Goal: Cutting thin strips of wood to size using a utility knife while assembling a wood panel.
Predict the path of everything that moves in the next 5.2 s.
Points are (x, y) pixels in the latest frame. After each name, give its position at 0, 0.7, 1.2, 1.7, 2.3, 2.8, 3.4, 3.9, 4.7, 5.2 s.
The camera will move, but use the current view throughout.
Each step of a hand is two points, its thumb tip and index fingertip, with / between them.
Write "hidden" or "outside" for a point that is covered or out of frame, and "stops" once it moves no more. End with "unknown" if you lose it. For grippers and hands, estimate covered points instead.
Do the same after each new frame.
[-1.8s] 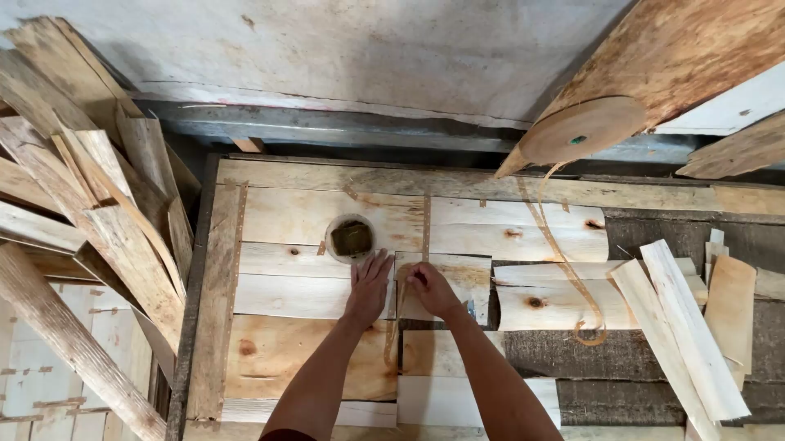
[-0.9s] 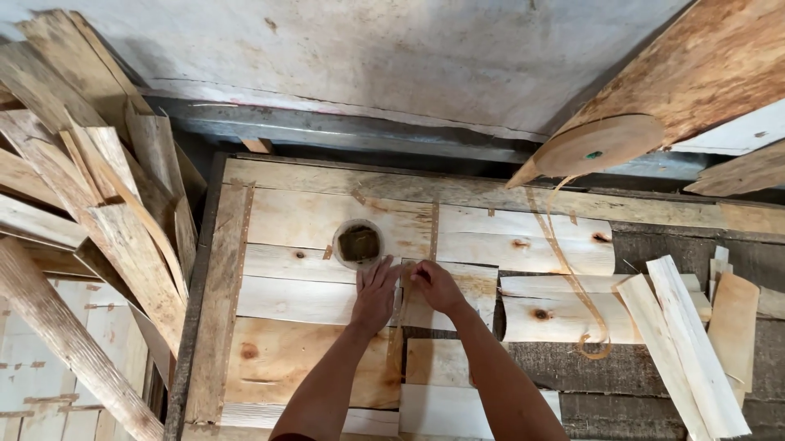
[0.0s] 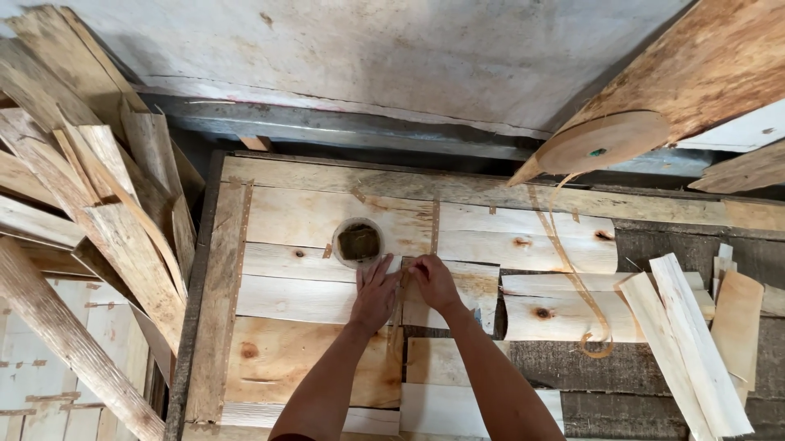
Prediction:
strip of brown paper tape: (401, 304) (407, 297) (446, 294) (448, 295) (447, 293) (448, 294) (446, 295) (426, 290) (409, 297) (408, 297)
right hand: (410, 268)/(414, 266) (418, 275)/(420, 272) (475, 278)/(478, 278) (478, 279)/(480, 279) (479, 274)/(479, 274) (480, 277)/(480, 279) (479, 279)/(480, 279) (448, 276)/(449, 269) (407, 252)/(411, 250) (405, 251)/(412, 251)

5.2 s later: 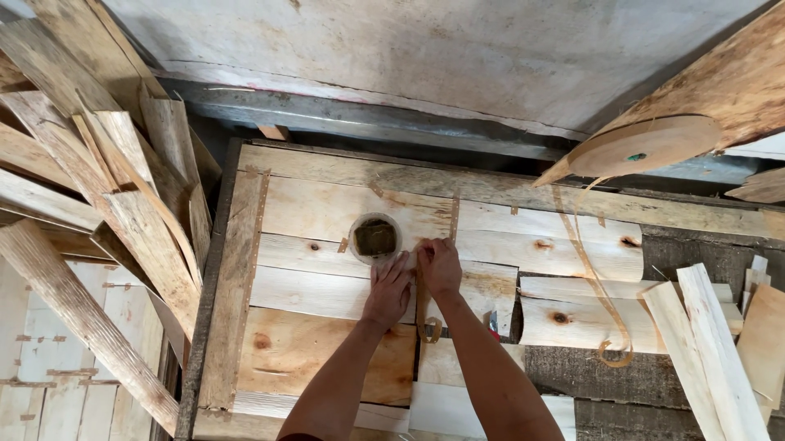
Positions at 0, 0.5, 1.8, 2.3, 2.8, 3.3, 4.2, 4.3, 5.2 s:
strip of brown paper tape: (421, 296) (421, 298) (421, 313) (422, 310) (425, 311) (428, 308) (430, 291) stops
left hand: (407, 289)/(413, 274) (408, 288)/(413, 275) (408, 287)/(414, 272) (408, 286)/(415, 272) (412, 287)/(412, 283) (424, 297)/(420, 291) (423, 300)/(419, 302) stops
right hand: (420, 249)/(427, 249) (419, 250)/(426, 250) (433, 275)/(438, 271) (427, 276)/(432, 275) (430, 274)/(430, 277) (434, 270)/(435, 270) (434, 254)/(440, 280) (431, 248)/(444, 274) (424, 257)/(443, 283)

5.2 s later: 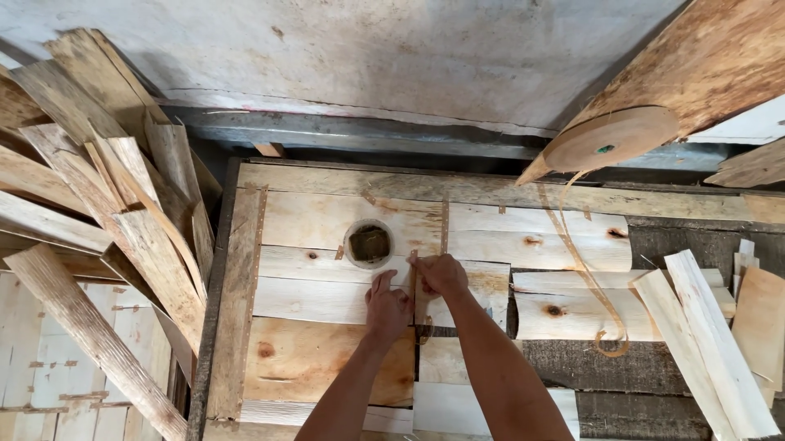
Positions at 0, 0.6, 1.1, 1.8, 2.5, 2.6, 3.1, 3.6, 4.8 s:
left hand: (408, 302)/(404, 305) (408, 302)/(405, 304) (409, 303)/(406, 305) (407, 302)/(405, 305) (408, 304)/(405, 306) (408, 304)/(405, 305) (412, 304)/(408, 303) (411, 307)/(405, 306) (433, 313)/(432, 319)
right hand: (406, 259)/(427, 283) (404, 260)/(429, 283) (405, 260)/(432, 278) (405, 267)/(431, 289) (406, 283)/(433, 284) (406, 284)/(431, 285) (414, 261)/(429, 283) (410, 269)/(429, 285) (401, 288)/(423, 278)

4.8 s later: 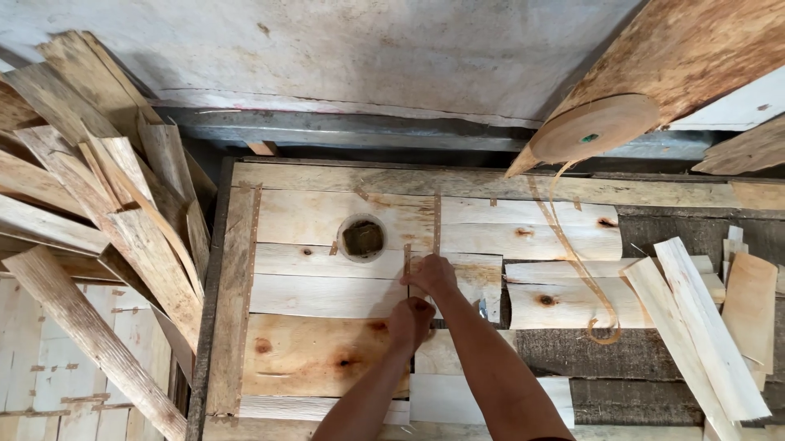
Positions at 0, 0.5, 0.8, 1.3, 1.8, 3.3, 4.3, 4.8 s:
strip of brown paper tape: (408, 294) (406, 294) (403, 291) (401, 285) (403, 294) (499, 280) (549, 298) (548, 297)
short beige veneer piece: (442, 354) (442, 354) (442, 354) (442, 354) (442, 354) (442, 354) (477, 351) (477, 351)
left hand: (432, 306)/(431, 312) (406, 308)/(407, 311) (404, 308)/(405, 313) (399, 309)/(400, 313) (391, 301)/(397, 310) (420, 335)/(412, 324) (421, 339)/(422, 317) (422, 346)/(423, 324)
right hand: (400, 283)/(422, 273) (398, 281)/(419, 286) (399, 269)/(425, 274) (399, 253)/(413, 282) (405, 277)/(401, 279) (500, 328)/(548, 307) (500, 345)/(546, 319) (506, 344)/(548, 318)

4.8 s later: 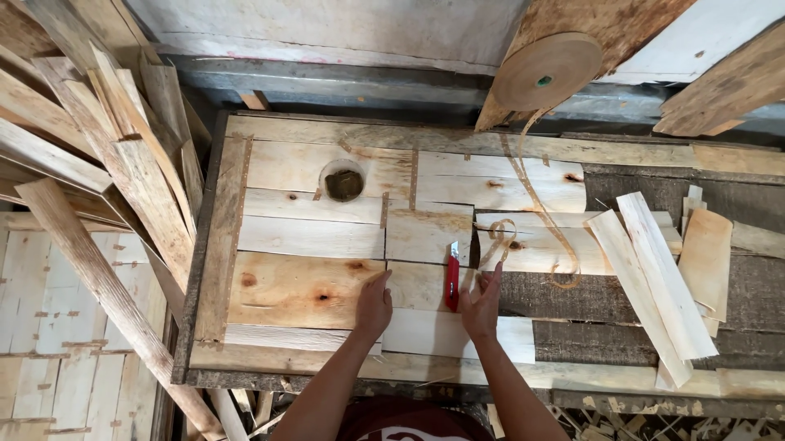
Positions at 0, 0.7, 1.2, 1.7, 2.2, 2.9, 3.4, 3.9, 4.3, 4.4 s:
strip of brown paper tape: (502, 243) (501, 240) (501, 237) (499, 237) (491, 239) (429, 286) (409, 274) (407, 274) (398, 271) (398, 270)
short beige veneer piece: (433, 287) (428, 285) (426, 281) (428, 282) (427, 281) (417, 291) stops
left hand: (387, 289)/(389, 270) (378, 296)/(386, 272) (389, 300)/(383, 276) (386, 298)/(379, 273) (391, 301)/(379, 270) (401, 285)/(380, 255) (410, 299)/(398, 277) (402, 290)/(388, 278) (387, 275)/(378, 266) (388, 275)/(377, 267)
right hand: (464, 287)/(502, 262) (468, 286)/(505, 261) (468, 287)/(500, 260) (469, 285)/(500, 259) (456, 294)/(491, 262) (443, 291)/(445, 281) (427, 278)/(429, 274) (422, 271)/(423, 268) (409, 267)/(411, 264) (408, 265)/(409, 262)

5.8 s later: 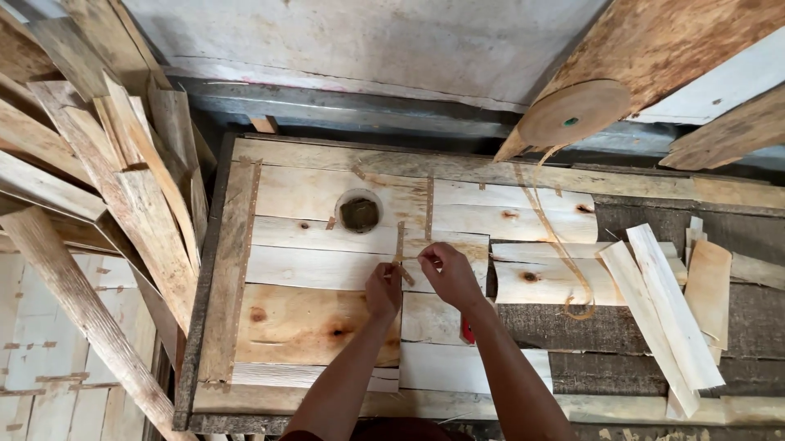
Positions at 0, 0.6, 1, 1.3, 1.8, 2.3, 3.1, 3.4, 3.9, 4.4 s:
strip of brown paper tape: (406, 267) (408, 285) (404, 286) stops
left hand: (399, 267)/(396, 269) (405, 324)/(400, 328) (407, 319)/(405, 326) stops
right hand: (421, 260)/(422, 258) (407, 254)/(411, 256) (403, 256)/(404, 257) (402, 256)/(403, 256) (402, 258)/(404, 258) (402, 257)/(404, 257) (409, 252)/(414, 246) (399, 258)/(415, 250) (397, 266)/(413, 250) (396, 273)/(412, 249)

